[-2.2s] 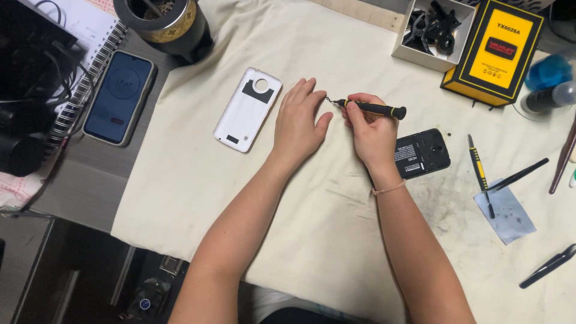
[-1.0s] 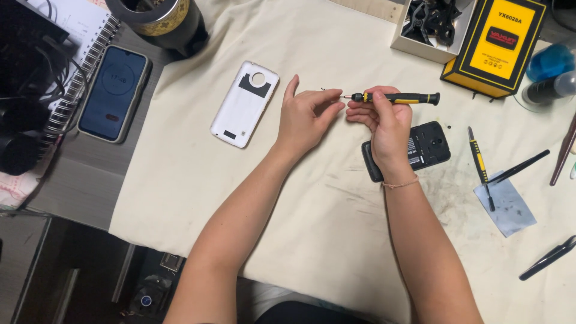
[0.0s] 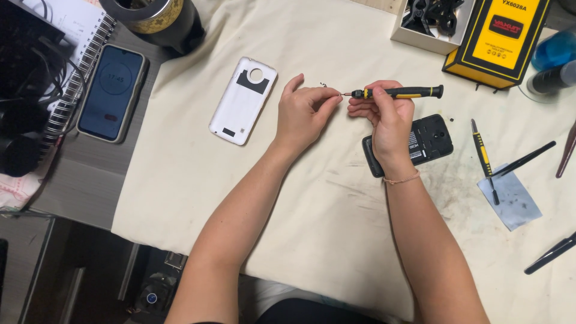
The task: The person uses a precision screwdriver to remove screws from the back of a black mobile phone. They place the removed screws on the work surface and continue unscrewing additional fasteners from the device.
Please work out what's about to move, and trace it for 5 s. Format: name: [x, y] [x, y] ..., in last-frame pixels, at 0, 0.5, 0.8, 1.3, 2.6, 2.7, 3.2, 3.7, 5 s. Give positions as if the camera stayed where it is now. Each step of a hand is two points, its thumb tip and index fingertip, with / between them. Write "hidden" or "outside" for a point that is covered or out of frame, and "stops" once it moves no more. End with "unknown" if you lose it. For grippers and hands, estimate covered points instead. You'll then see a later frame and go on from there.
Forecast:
black and yellow precision screwdriver: [396, 93] [398, 92] [396, 90] [429, 97] [430, 148] [428, 149] [393, 148] [388, 140] hidden
tiny dark screw: [342, 95] [342, 96] [342, 98] [368, 97] hidden hidden hidden hidden hidden
left hand: [338, 98]/[339, 94] [339, 99]/[340, 96] [338, 101]/[339, 97] [332, 91]/[329, 89] [378, 181]/[375, 130] [378, 181]/[375, 131] [397, 164]/[407, 130] [392, 150]/[397, 151] [400, 160]/[405, 157]
right hand: [378, 87]/[370, 88] [376, 86]/[369, 90] [370, 86]/[366, 92] [412, 86]/[404, 93] [399, 146]/[399, 153] [399, 147]/[399, 153] [376, 150]/[387, 157] [384, 157]/[379, 163] [375, 150]/[383, 151]

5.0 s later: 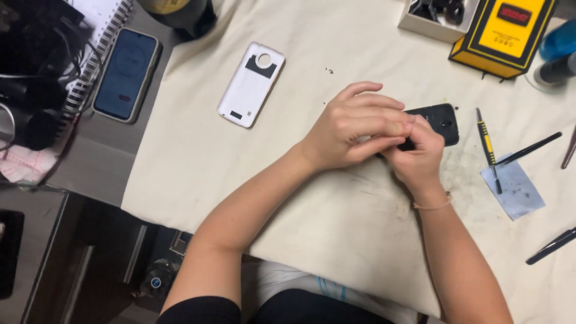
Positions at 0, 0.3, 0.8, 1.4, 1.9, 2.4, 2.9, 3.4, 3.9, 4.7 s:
black and yellow precision screwdriver: hidden hidden hidden hidden hidden hidden [393, 124] [368, 91] [366, 96] [417, 82]
tiny dark screw: hidden hidden hidden hidden hidden hidden hidden [324, 101] [324, 101] [361, 93]
left hand: [402, 136]/[406, 133] [408, 140]/[413, 133] [415, 143]/[417, 138] [413, 139]/[417, 133] [400, 124]/[406, 116] [406, 127]/[409, 118] [397, 131]/[395, 93] [286, 48]/[296, 44] [287, 49]/[300, 47] [359, 100]/[361, 85]
right hand: [379, 134]/[387, 135] [382, 138]/[387, 137] [387, 137]/[399, 131] [388, 136]/[392, 132] [383, 141]/[379, 130] [380, 136]/[387, 136] [380, 135]/[385, 132] [347, 88]/[344, 90] [343, 94]/[340, 97] [397, 75]/[385, 85]

